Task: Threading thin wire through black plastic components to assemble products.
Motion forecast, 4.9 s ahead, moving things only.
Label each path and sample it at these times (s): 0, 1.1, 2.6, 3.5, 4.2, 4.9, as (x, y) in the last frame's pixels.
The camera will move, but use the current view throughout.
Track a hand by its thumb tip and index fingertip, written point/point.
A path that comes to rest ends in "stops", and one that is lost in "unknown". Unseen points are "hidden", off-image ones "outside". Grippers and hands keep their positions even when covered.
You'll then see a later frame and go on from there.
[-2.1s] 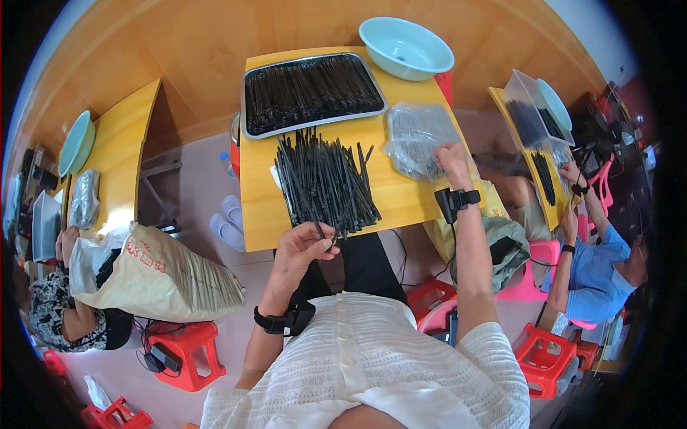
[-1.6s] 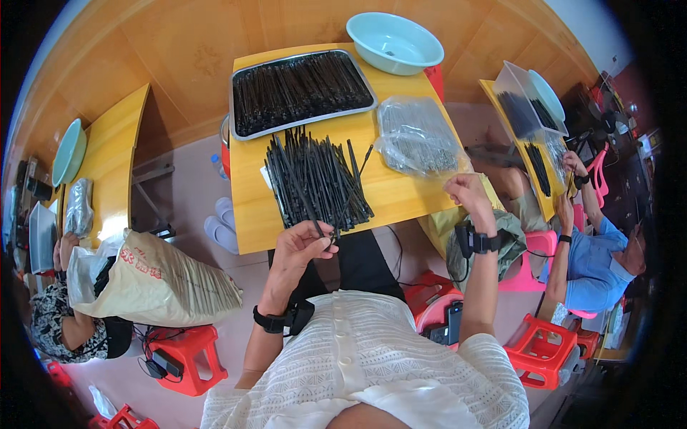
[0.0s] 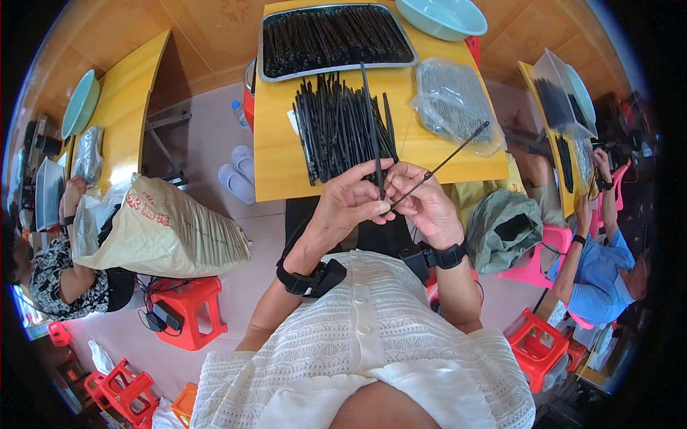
black hinged plastic strip: (377, 161) (364, 173) (366, 173) (364, 169) (370, 173) (355, 162)
thin metal wire: hidden hidden (400, 150) (385, 135) (380, 149) (356, 155)
left hand: (389, 206)/(387, 163) (381, 197)/(374, 200) (378, 200)/(368, 203) (369, 187)/(368, 187) (367, 187)/(369, 190) (363, 174)/(364, 161)
right hand: (399, 179)/(393, 175) (401, 170)/(391, 169) (395, 158)/(399, 138) (376, 159)/(380, 141) (375, 160)/(379, 139) (448, 124)/(464, 104)

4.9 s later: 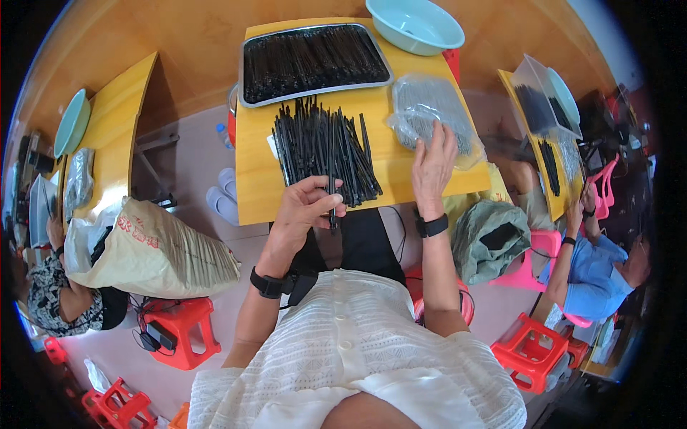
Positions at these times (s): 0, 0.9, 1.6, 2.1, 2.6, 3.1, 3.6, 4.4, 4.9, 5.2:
black hinged plastic strip: (332, 184) (252, 84) (267, 64) hidden hidden hidden hidden hidden hidden hidden
thin metal wire: (332, 177) (252, 80) hidden hidden hidden hidden hidden hidden hidden hidden
left hand: (339, 196)/(340, 182) (260, 88)/(256, 92) (284, 65)/(269, 68) (239, 137)/(239, 134) (233, 172)/(237, 171) (248, 190)/(251, 187) (259, 193)/(261, 193) stops
right hand: (424, 140)/(439, 119) (397, 166)/(406, 152) (396, 168)/(400, 159) (491, 156)/(494, 160) (483, 144)/(478, 140) (432, 151)/(446, 138) (432, 153)/(432, 148) (428, 125)/(434, 123) (436, 127)/(443, 125) (444, 120)/(444, 125)

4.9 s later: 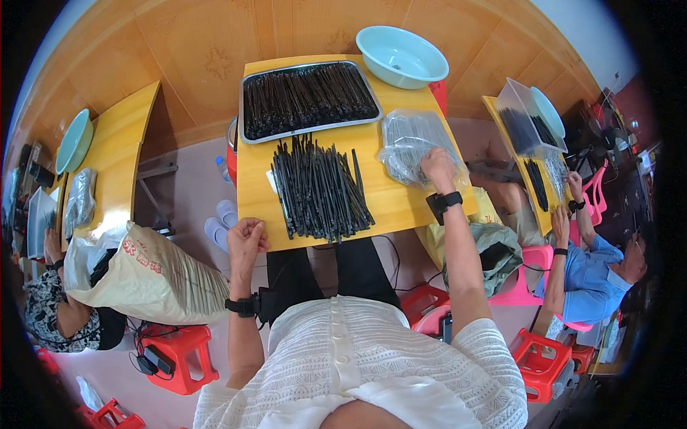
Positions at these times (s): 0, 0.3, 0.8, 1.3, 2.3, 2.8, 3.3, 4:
black hinged plastic strip: hidden hidden hidden hidden hidden hidden (283, 188) (299, 199)
thin metal wire: hidden hidden hidden (428, 162) (455, 205) (439, 212) (422, 208) (395, 167)
left hand: (260, 223)/(261, 223) (260, 222)/(262, 224) (264, 221)/(266, 222) (262, 223)/(264, 223) (284, 193)/(285, 190) (312, 186)/(306, 175) (284, 180)/(278, 174) (316, 241)/(312, 229)
right hand: (425, 158)/(432, 155) (432, 151)/(433, 155) (441, 165)/(441, 168) (439, 165)/(435, 164) (465, 209)/(466, 216) (442, 218)/(440, 219) (427, 222)/(424, 223) (380, 211)/(376, 207)

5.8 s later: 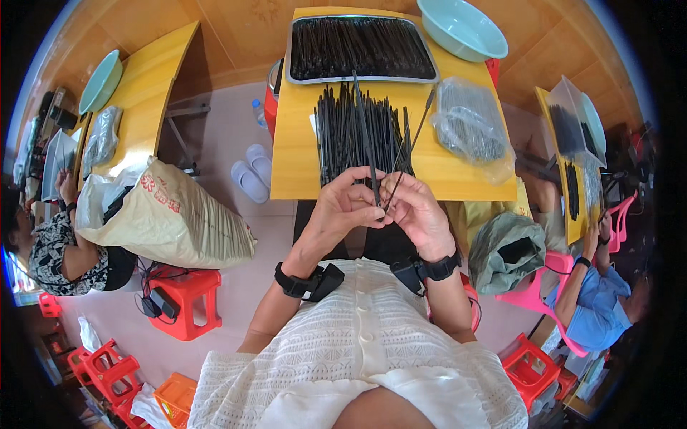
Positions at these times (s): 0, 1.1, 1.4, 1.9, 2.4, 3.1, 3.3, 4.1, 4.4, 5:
black hinged plastic strip: (370, 159) (371, 168) (364, 168) (370, 172) (374, 173) (373, 173) (373, 173) (374, 177) stops
thin metal wire: hidden (403, 139) (397, 143) (399, 147) (406, 137) (396, 160) (397, 163) (404, 150) (403, 153) (397, 161)
left hand: (382, 212)/(381, 174) (377, 203)/(374, 204) (375, 200)/(373, 203) (380, 203)/(377, 205) (383, 201)/(373, 205) (380, 201)/(374, 202) (381, 202)/(376, 204) (381, 202)/(372, 204) (382, 205)/(374, 206) (382, 195)/(380, 198)

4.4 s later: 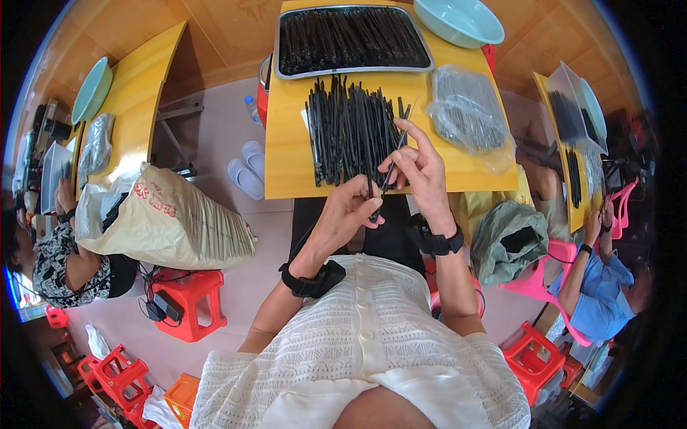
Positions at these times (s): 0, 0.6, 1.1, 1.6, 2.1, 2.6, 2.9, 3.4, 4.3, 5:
black hinged plastic strip: (370, 175) (374, 171) (371, 175) (373, 179) (375, 185) (375, 180) (375, 178) (384, 181) (380, 187) (385, 177)
thin metal wire: (398, 147) (392, 155) (389, 161) (388, 163) (396, 149) (395, 150) (391, 156) (401, 161) (397, 159) (398, 154)
left hand: (378, 201)/(371, 203) (379, 191)/(376, 194) (375, 192)/(377, 198) (374, 193)/(375, 199) (374, 193)/(373, 199) (377, 194)/(374, 202) (379, 196)/(379, 204) (384, 206)/(377, 209) (372, 180)/(373, 183) (386, 196)/(392, 195)
right hand: (396, 154)/(398, 122) (386, 169)/(387, 135) (385, 173)/(386, 141) (383, 175)/(385, 141) (387, 166)/(403, 129) (389, 167)/(385, 155) (387, 171)/(382, 164) (408, 141)/(399, 138) (395, 164)/(390, 167) (395, 166)/(387, 168)

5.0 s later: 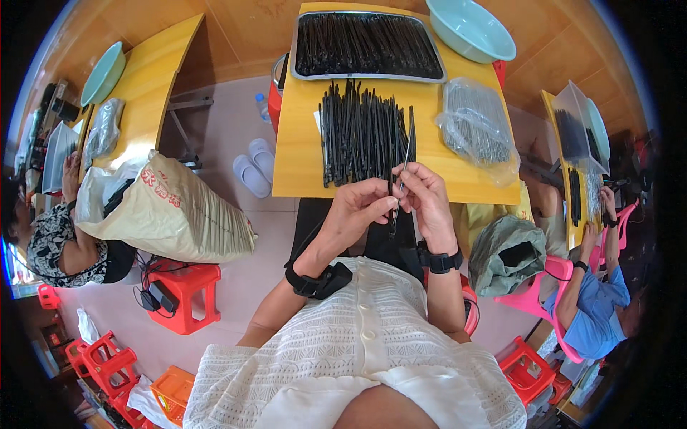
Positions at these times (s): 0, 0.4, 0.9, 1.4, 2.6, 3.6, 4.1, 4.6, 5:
black hinged plastic strip: (393, 182) (396, 185) (398, 173) (396, 160) (439, 77) hidden hidden hidden hidden
thin metal wire: (407, 161) (416, 159) (424, 148) (400, 142) (436, 65) hidden hidden hidden hidden
left hand: (394, 201)/(399, 201) (385, 190)/(394, 189) (386, 177)/(392, 177) (383, 173)/(390, 173) (299, 145)/(297, 144) (294, 146)/(294, 147) stops
right hand: (404, 173)/(395, 174) (410, 174)/(404, 172) (418, 160)/(411, 158) (404, 167)/(397, 159) (443, 97)/(442, 101) (447, 136)/(445, 134) (395, 169)/(406, 160) (390, 162)/(399, 156) (411, 166)/(413, 161)

